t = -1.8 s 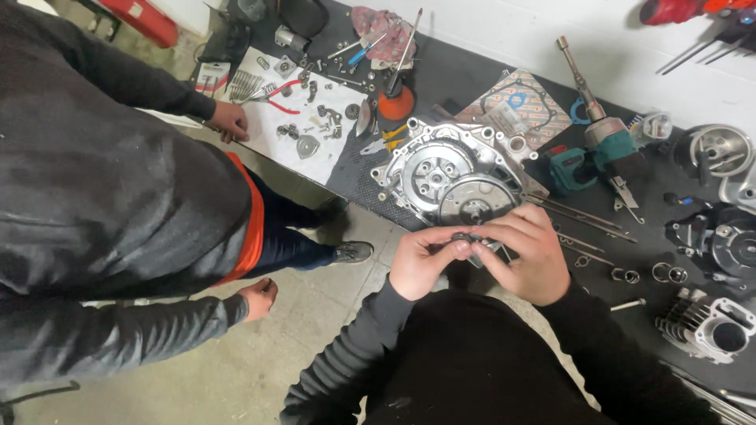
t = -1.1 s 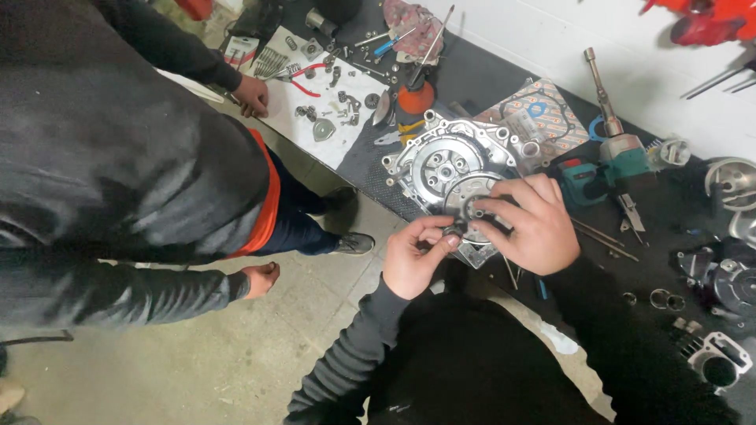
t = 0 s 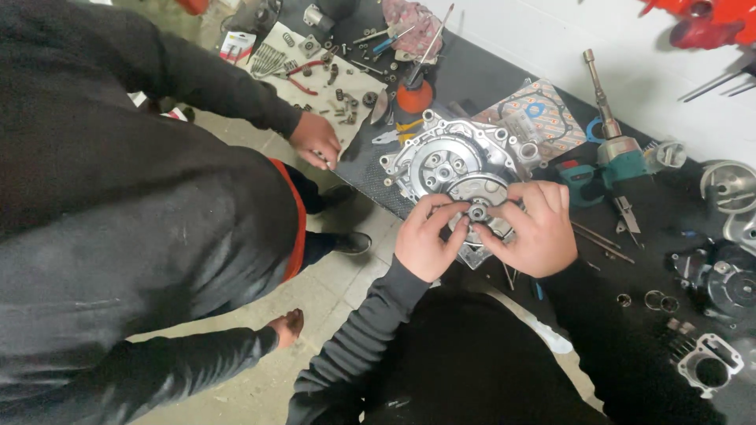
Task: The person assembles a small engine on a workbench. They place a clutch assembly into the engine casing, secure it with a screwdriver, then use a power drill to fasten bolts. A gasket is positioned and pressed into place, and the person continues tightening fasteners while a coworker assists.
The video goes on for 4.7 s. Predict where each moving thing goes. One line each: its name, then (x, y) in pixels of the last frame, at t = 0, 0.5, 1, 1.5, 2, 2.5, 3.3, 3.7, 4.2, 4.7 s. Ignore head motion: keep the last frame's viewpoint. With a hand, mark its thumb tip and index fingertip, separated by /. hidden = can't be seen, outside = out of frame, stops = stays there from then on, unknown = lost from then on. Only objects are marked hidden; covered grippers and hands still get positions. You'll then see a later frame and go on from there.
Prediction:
small metal lock nut: (477, 213) (477, 212) (476, 215) (482, 212) (468, 205) (459, 184) stops
left hand: (466, 222)/(466, 207) (466, 226)/(464, 206) (472, 233)/(461, 187) (472, 233)/(456, 182) (472, 232)/(455, 185) (418, 280)/(415, 264) (393, 336)/(386, 340) (418, 305)/(407, 307) (435, 304)/(427, 306) (428, 301)/(422, 302)
right hand: (480, 227)/(488, 206) (478, 229)/(480, 204) (485, 225)/(470, 202) (481, 222)/(475, 204) (485, 220)/(487, 205) (618, 340)/(634, 336) (478, 360)/(480, 350) (515, 333)/(514, 322) (525, 325)/(520, 314) (535, 305)/(518, 294)

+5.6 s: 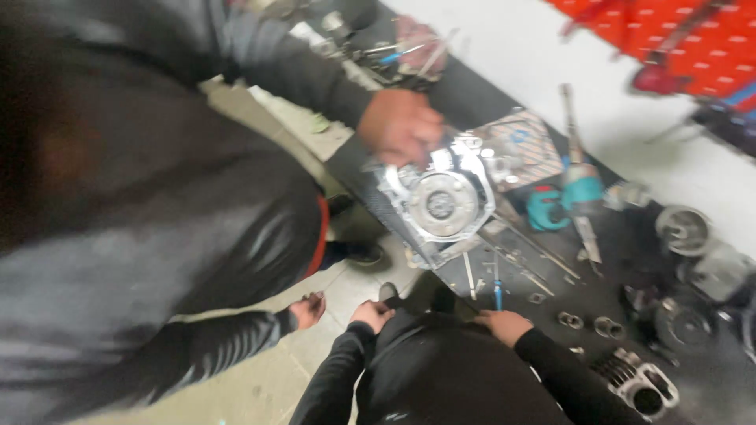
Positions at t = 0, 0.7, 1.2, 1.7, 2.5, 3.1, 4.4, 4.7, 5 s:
teal cordless impact wrench: (581, 189) (591, 208) (702, 398) outside outside outside outside outside outside
long socket extension bar: (571, 122) (590, 135) (700, 263) outside (585, 291) (558, 302) stops
slim steel socket: (571, 320) (571, 320) (571, 320) (571, 320) (571, 320) (571, 320) (541, 335) (636, 402) outside
left hand: (393, 312)/(388, 313) (519, 304)/(522, 290) (742, 324)/outside outside (589, 312)/(588, 302) (620, 371)/(632, 340) (590, 367)/(584, 342) outside outside
right hand: (492, 330)/(475, 320) (561, 206)/(593, 184) (742, 362)/(732, 345) outside outside outside outside outside outside

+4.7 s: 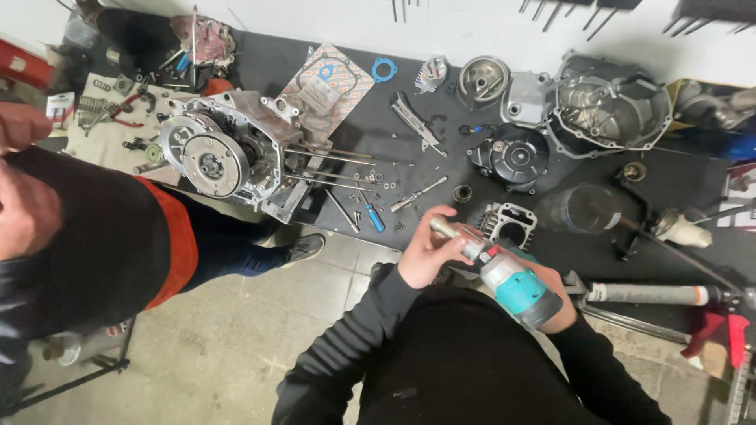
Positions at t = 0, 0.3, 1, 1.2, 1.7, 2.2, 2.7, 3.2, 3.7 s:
teal cordless impact wrench: (519, 289) (536, 291) (541, 338) (536, 337) (504, 351) (477, 329) (340, 325) (233, 336) (193, 344)
slim steel socket: (444, 228) (450, 243) (490, 264) (481, 268) (450, 282) (444, 239) (365, 228) (287, 265) (219, 297)
left hand: (458, 241)/(453, 213) (470, 269)/(462, 228) (533, 317)/(530, 280) (511, 312)/(519, 280) (483, 332)/(482, 295) (379, 363)/(369, 287) (336, 338)/(339, 288) (244, 322)/(263, 300) (251, 334)/(241, 317)
right hand: (500, 292)/(500, 254) (508, 280)/(497, 262) (545, 305)/(557, 277) (538, 290)/(541, 274) (519, 308)/(514, 276) (435, 302)/(440, 277) (341, 343)/(348, 283) (264, 307)/(263, 272) (191, 352)/(188, 310)

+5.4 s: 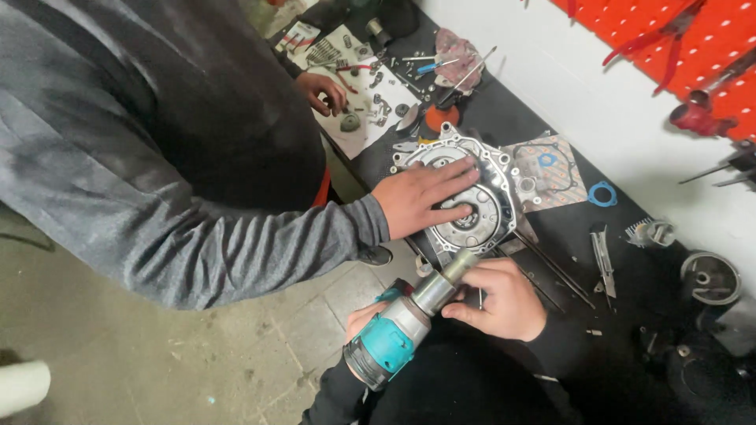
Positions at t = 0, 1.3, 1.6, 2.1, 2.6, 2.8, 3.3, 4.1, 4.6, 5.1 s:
teal cordless impact wrench: (387, 342) (399, 252) (406, 245) (410, 228) (414, 214) (407, 225) (412, 219) (407, 232) (407, 236) (410, 228)
slim steel socket: (459, 266) (449, 198) (452, 198) (450, 196) (453, 189) (447, 195) stops
silver engine casing with clutch assembly: (463, 195) (456, 232) (456, 235) stops
left hand: (445, 216)/(475, 198) (406, 264)/(406, 250) (403, 258)/(394, 248) (400, 242)/(397, 227) (416, 231)/(421, 209) (405, 239)/(403, 229) (426, 234)/(434, 202) (415, 251)/(410, 233) (412, 250)/(402, 244) (404, 239)/(393, 233)
right hand: (447, 310)/(452, 285) (461, 165)/(448, 154) (460, 168)/(447, 159) (461, 209)/(432, 195) (456, 214)/(438, 192) (456, 217)/(429, 203) (452, 223)/(428, 209) (453, 223)/(425, 204) (452, 218)/(422, 210) (455, 224)/(432, 208)

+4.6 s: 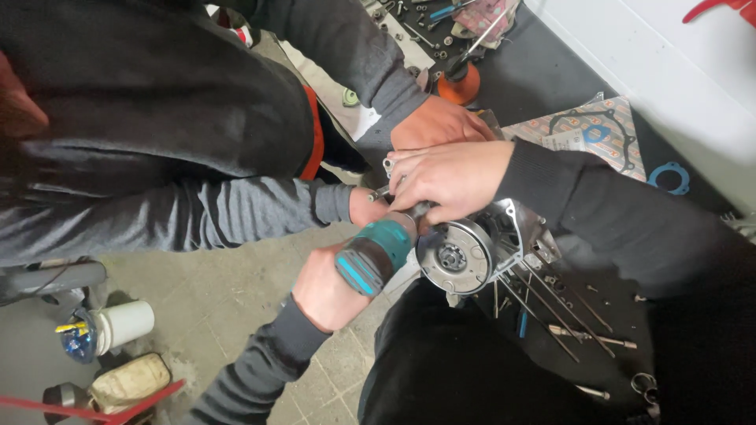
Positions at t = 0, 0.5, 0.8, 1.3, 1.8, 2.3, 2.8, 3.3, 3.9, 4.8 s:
teal cordless impact wrench: (376, 254) (379, 245) (379, 238) (379, 243) (388, 262) (387, 262) (394, 261) (396, 262) (397, 264) (377, 244)
slim steel socket: (421, 209) (423, 208) (422, 206) (437, 203) (438, 215) (437, 219) (441, 219) (442, 220) (444, 223) (447, 205)
left hand: (379, 270)/(371, 262) (369, 259)/(361, 250) (375, 259)/(368, 249) (378, 263)/(384, 249) (384, 283)/(388, 270) (384, 283)/(380, 268) (386, 280)/(380, 265) (385, 278)/(380, 263) (385, 279)/(376, 264) (388, 278)/(382, 253)
right hand: (429, 231)/(394, 222) (429, 240)/(405, 221) (426, 241)/(412, 207) (425, 187)/(411, 157) (421, 196)/(404, 176) (419, 195)/(405, 178) (420, 195)/(405, 177) (420, 197)/(404, 178) (420, 199)/(404, 180) (437, 232)/(404, 203)

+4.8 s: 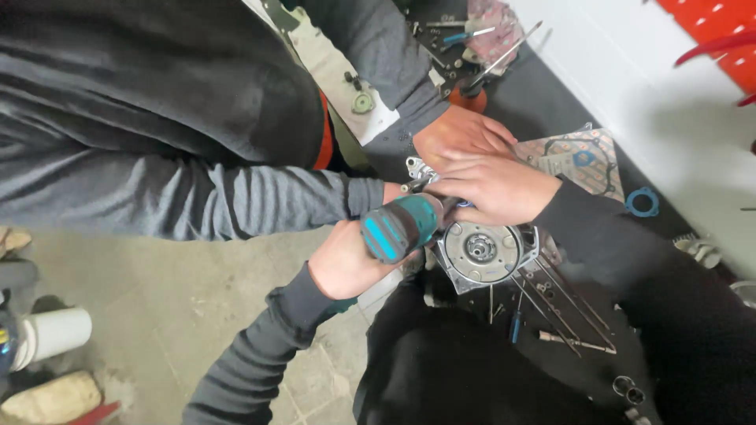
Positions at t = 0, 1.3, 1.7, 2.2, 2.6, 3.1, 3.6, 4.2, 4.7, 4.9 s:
teal cordless impact wrench: (400, 227) (478, 361) (462, 347) (472, 353) (464, 351) (477, 371) (423, 345) (406, 273) (475, 255) (458, 269)
slim steel socket: (450, 205) hidden (572, 271) stops
large steel socket: (627, 390) hidden hidden (617, 388) (624, 390) (561, 378) (509, 323) (456, 239) (502, 225) (488, 228)
silver engine casing with clutch assembly: (476, 228) (484, 194) (484, 194) (484, 194) (484, 194) (484, 194) (484, 194) (483, 176) (486, 188) (481, 191)
left hand: (411, 260)/(404, 236) (486, 373)/(492, 350) (478, 364)/(480, 347) (485, 377)/(483, 359) (479, 374)/(476, 358) (480, 389)/(485, 373) (419, 360)/(434, 336) (447, 207)/(473, 180) (485, 264)/(534, 224) (447, 281)/(448, 257)
right hand: (455, 221)/(426, 191) (577, 278)/(578, 277) (608, 380)/(641, 358) (594, 394)/(640, 390) (607, 386)/(633, 386) (574, 413)/(581, 373) (495, 348)/(500, 317) (462, 258)/(453, 214) (520, 208)/(527, 192) (523, 207)/(530, 197)

